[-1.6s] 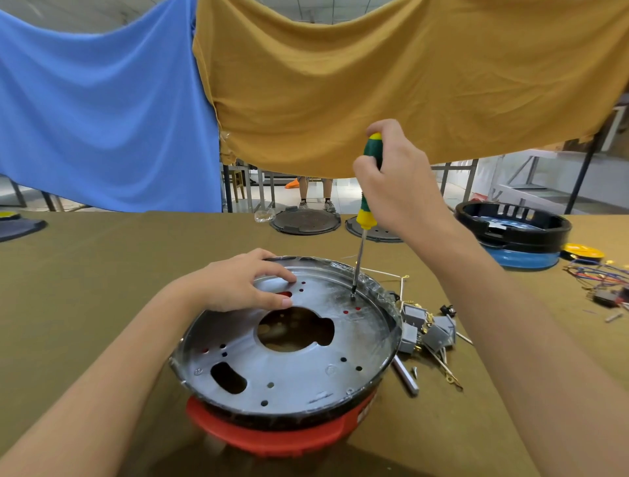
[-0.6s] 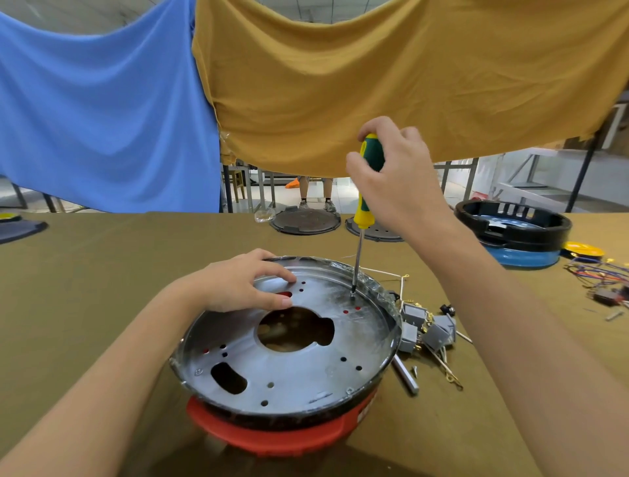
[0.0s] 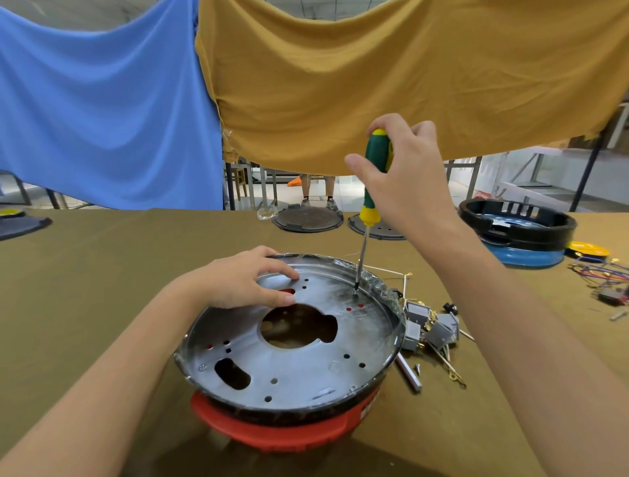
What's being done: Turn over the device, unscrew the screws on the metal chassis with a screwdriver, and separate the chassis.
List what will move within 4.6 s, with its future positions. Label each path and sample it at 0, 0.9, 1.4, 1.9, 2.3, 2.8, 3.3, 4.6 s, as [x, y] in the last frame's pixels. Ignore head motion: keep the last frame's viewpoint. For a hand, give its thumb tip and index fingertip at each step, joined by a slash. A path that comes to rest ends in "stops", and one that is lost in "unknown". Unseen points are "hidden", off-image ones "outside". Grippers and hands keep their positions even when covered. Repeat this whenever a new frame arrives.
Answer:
green and yellow screwdriver: [371, 199] [370, 198] [373, 200] [374, 199] [379, 200] [378, 201] [373, 198] [432, 187]
left hand: [299, 296]/[305, 277] [299, 295]/[305, 276] [298, 296]/[304, 276] [298, 295]/[305, 276] [299, 297]/[306, 278] [358, 288]/[351, 282] [358, 287]/[348, 291] [328, 249]/[333, 262]
right hand: [349, 150]/[366, 130] [344, 149]/[364, 134] [357, 147]/[365, 132] [373, 145]/[372, 121] [379, 143]/[376, 127] [386, 140]/[378, 122] [388, 134]/[374, 117] [377, 154]/[397, 146]

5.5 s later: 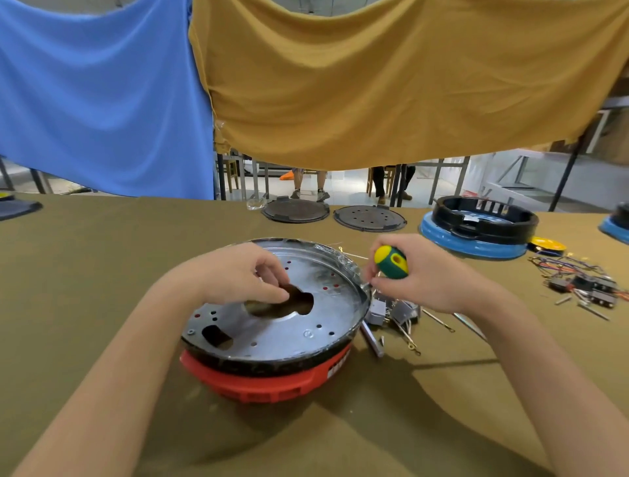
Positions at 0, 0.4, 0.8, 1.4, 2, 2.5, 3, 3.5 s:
green and yellow screwdriver: [405, 272] [409, 266] [385, 276] [386, 276] [413, 298] [410, 286] [404, 234] [410, 211]
round red device with metal chassis: [275, 316] [275, 316] [275, 316] [275, 316] [275, 316] [276, 316] [239, 310] [244, 310]
small metal screw: hidden [321, 314] [331, 315] [337, 277] hidden hidden [396, 343] [396, 343]
left hand: [291, 294]/[293, 288] [305, 303]/[315, 293] [329, 313]/[343, 313] [330, 282]/[329, 288] [320, 310]/[314, 304] [300, 338]/[273, 330] [297, 298]/[250, 312] [164, 276]/[176, 284]
right hand: [370, 280]/[373, 276] [373, 269]/[377, 265] [350, 283]/[356, 276] [346, 286]/[343, 276] [388, 318]/[391, 317] [377, 299]/[384, 299] [378, 241]/[385, 219] [427, 199]/[447, 177]

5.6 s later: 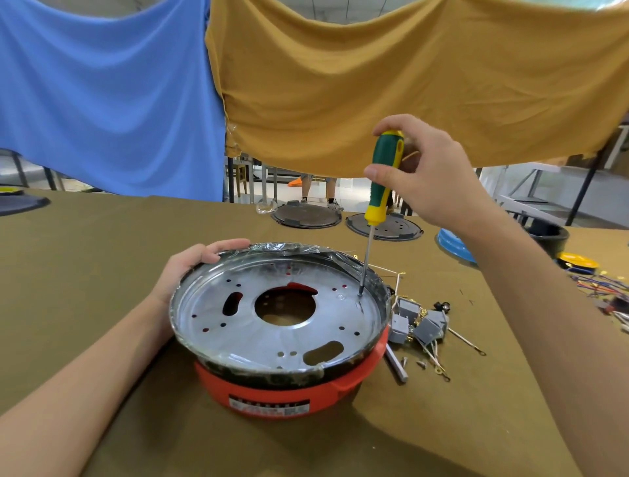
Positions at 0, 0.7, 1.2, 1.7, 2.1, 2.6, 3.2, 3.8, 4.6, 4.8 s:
right hand: [364, 165]/[374, 136] [357, 172]/[355, 137] [361, 159]/[372, 129] [353, 159]/[369, 127] [354, 155]/[386, 131] [358, 154]/[375, 125] [367, 154]/[371, 121] [378, 152]/[379, 128] [377, 155]/[387, 120] [363, 153]/[373, 132]

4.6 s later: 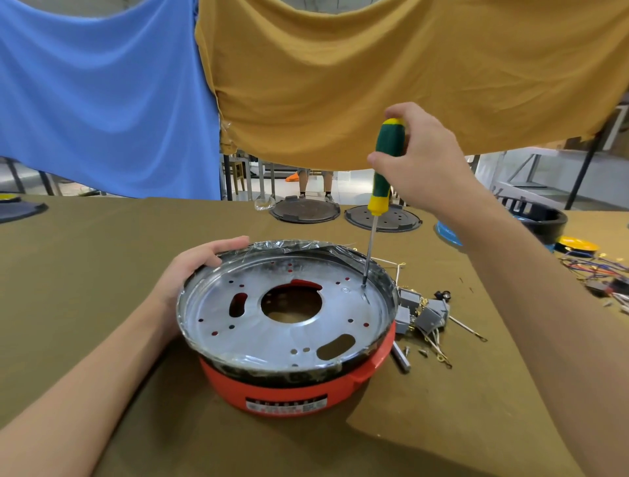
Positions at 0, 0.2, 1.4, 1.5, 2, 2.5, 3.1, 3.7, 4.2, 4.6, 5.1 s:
right hand: [372, 147]/[381, 110] [358, 146]/[368, 124] [383, 142]/[379, 117] [372, 142]/[373, 122] [356, 139]/[365, 121] [359, 135]/[370, 115] [386, 136]/[382, 114] [356, 135]/[369, 115] [379, 131]/[376, 109] [386, 127]/[377, 109] [385, 127]/[377, 113]

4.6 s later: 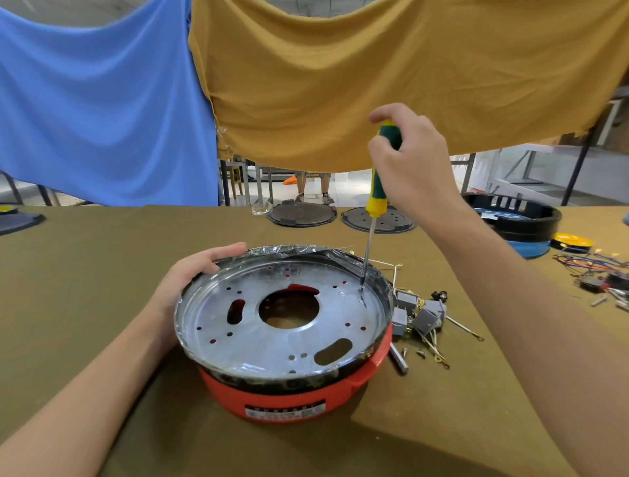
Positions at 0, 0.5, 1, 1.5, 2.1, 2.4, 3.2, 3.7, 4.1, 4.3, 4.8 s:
green and yellow screwdriver: [378, 194] [376, 193] [373, 193] [376, 193] [372, 195] [374, 193] [390, 187] [408, 259] [423, 274] [421, 269] [435, 293]
small metal screw: [362, 286] [362, 285] [362, 285] [362, 284] [362, 285] [362, 280] [327, 253] [346, 264] [364, 273] [374, 279] hidden
left hand: [220, 271]/[247, 251] [220, 270]/[248, 251] [222, 270]/[249, 251] [221, 271]/[249, 252] [360, 286]/[357, 278] [361, 285]/[354, 285] [323, 259]/[319, 257] [334, 256]/[333, 261] [361, 269]/[366, 271] [371, 278]/[378, 282] [347, 323]/[334, 304]
right hand: [377, 132]/[368, 114] [376, 132]/[368, 118] [352, 132]/[359, 119] [374, 133]/[368, 115] [356, 134]/[361, 118] [379, 135]/[371, 117] [404, 140]/[425, 129] [432, 252]/[427, 257] [395, 277]/[389, 271] [377, 280]/[383, 278] [408, 312]/[419, 320]

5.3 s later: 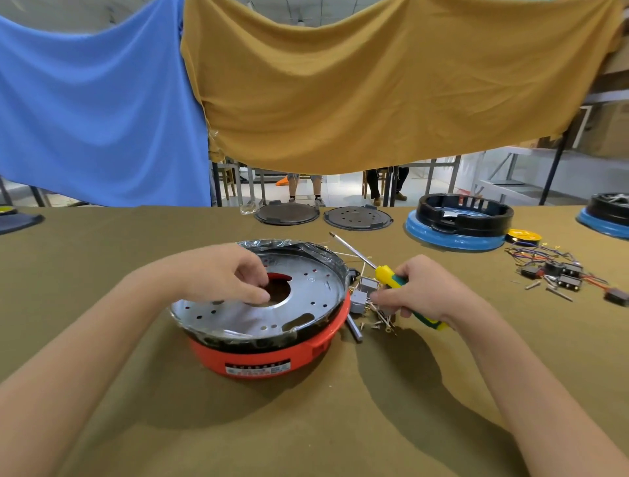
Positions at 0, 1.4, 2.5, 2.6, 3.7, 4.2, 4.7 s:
green and yellow screwdriver: [391, 280] [352, 226] [337, 219] [341, 206] stops
round red device with metal chassis: [262, 306] [265, 313] [262, 319] stops
left hand: [269, 296]/[267, 287] [180, 283]/[199, 283] [197, 260]/[219, 235] [199, 257]/[221, 233] [202, 279]/[232, 243] stops
right hand: [368, 296]/[388, 303] [323, 251]/[339, 248] [344, 222]/[356, 211] [343, 189]/[359, 183] [331, 149]/[337, 142] [325, 157]/[330, 142] [330, 158]/[334, 145]

